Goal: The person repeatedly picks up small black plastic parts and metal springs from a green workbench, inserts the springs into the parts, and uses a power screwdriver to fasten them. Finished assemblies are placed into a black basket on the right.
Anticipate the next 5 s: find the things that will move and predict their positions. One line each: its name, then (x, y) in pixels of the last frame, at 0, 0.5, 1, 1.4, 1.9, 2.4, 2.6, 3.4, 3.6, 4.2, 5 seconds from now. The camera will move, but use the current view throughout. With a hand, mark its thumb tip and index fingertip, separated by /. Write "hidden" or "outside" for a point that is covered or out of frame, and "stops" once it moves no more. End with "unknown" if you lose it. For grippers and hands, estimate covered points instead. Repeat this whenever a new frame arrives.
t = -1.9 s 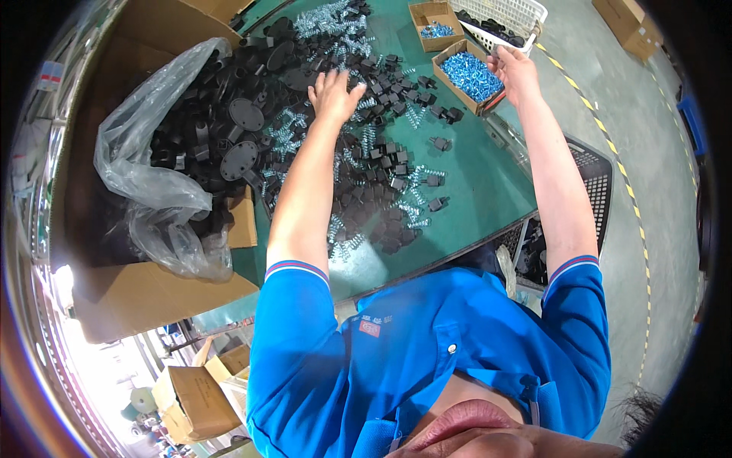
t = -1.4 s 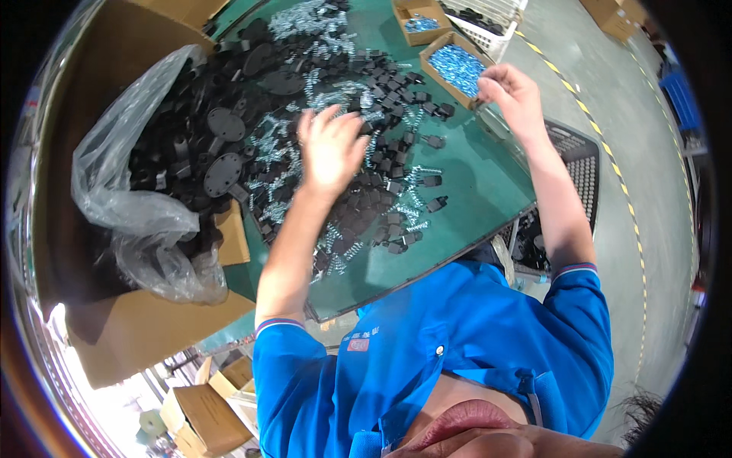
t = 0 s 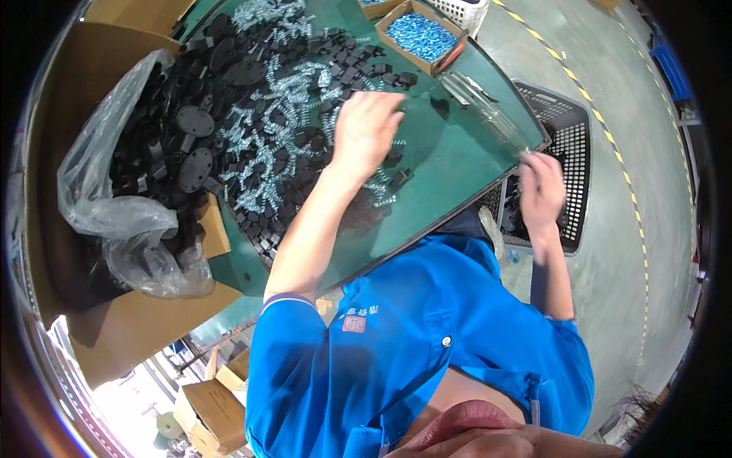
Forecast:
small black plastic block: (440, 108) (412, 112) (449, 143) (406, 223) (369, 156) (392, 183) (383, 193) (394, 201) (379, 202) (331, 219) (403, 158)
metal coil spring: hidden hidden hidden hidden (361, 170) (374, 188) (375, 192) hidden hidden (322, 226) (392, 164)
left hand: (402, 119)/(406, 101) (345, 167)/(346, 150) (392, 137)/(391, 133) (391, 130)/(390, 119) (362, 184)/(357, 178) (370, 196)/(365, 188) (370, 198)/(367, 188) (382, 203)/(390, 197) (365, 207)/(375, 202) (305, 214)/(339, 226) (224, 174)/(211, 182)
right hand: (520, 167)/(523, 153) (415, 122)/(414, 107) (445, 153)/(446, 135) (408, 235)/(398, 220) (379, 162)/(373, 148) (394, 192)/(386, 173) (399, 200)/(385, 185) (416, 210)/(398, 156) (402, 212)/(376, 172) (338, 229)/(323, 213) (402, 167)/(404, 154)

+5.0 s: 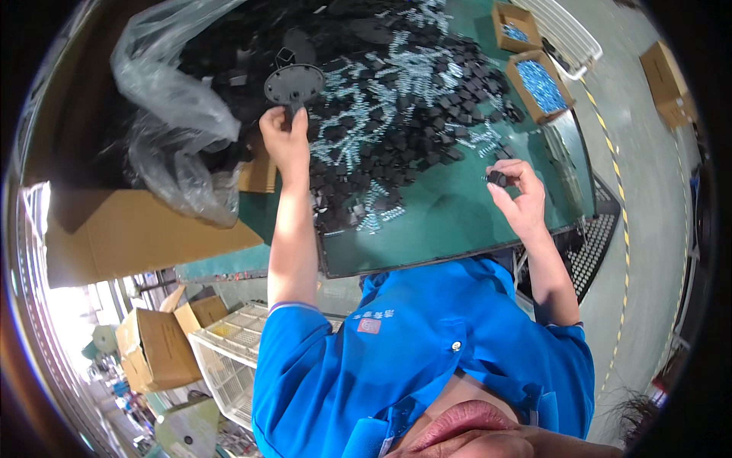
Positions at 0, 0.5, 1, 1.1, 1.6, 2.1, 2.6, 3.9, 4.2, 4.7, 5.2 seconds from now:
green electric screwdriver: (565, 166) (565, 166) (565, 166) (565, 166) (565, 166) (565, 166) (565, 166) (593, 208) (570, 225) (569, 167) (531, 143)
small black plastic block: (498, 179) (539, 184) (518, 193) (504, 195) (501, 196) (503, 203) hidden hidden hidden hidden hidden
metal coil spring: (485, 179) (525, 181) (505, 189) hidden hidden hidden hidden hidden hidden hidden hidden
round black plastic base with socket: (294, 87) (469, 216) (468, 210) (481, 225) (475, 220) (484, 220) (488, 206) (435, 194) (433, 194) (431, 196) (497, 229)
left hand: (307, 112)/(287, 114) (440, 250)/(445, 226) (472, 183)/(476, 177) (475, 186)/(487, 184) (478, 199)/(482, 178) (493, 208)/(493, 191) (479, 221)/(485, 196) (483, 221)/(490, 202) (488, 220)/(489, 203) (487, 218)/(489, 200) (499, 188)/(509, 202)
right hand: (492, 186)/(499, 175) (528, 189)/(538, 178) (509, 200)/(524, 189) (498, 200)/(513, 188) (501, 211)/(510, 194) (496, 213)/(508, 197) (519, 199)/(537, 188) (543, 210)/(574, 157) (499, 218)/(529, 173) (513, 204)/(530, 145) (535, 172)/(550, 146)

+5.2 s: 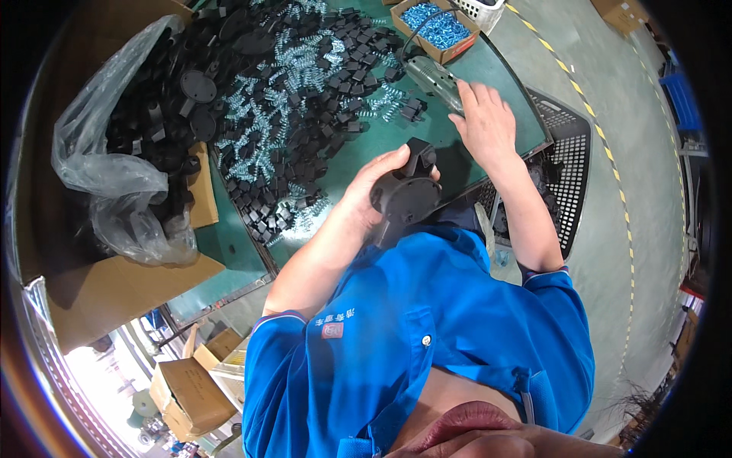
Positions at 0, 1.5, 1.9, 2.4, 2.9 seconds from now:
green electric screwdriver: (443, 87) (457, 94) stops
metal coil spring: hidden (396, 154) (377, 152) (355, 149) (355, 149)
small black cap with screw: hidden (451, 4) (533, 168) (512, 176) (520, 171)
left hand: (403, 148)/(427, 158) (385, 160)/(384, 150) (467, 157)/(488, 126) (486, 152)/(506, 133) (491, 153)/(511, 132)
right hand: (455, 116)/(460, 83) (450, 17)/(455, 15) (540, 167)/(538, 161) (519, 178)/(515, 170) (523, 174)/(524, 168)

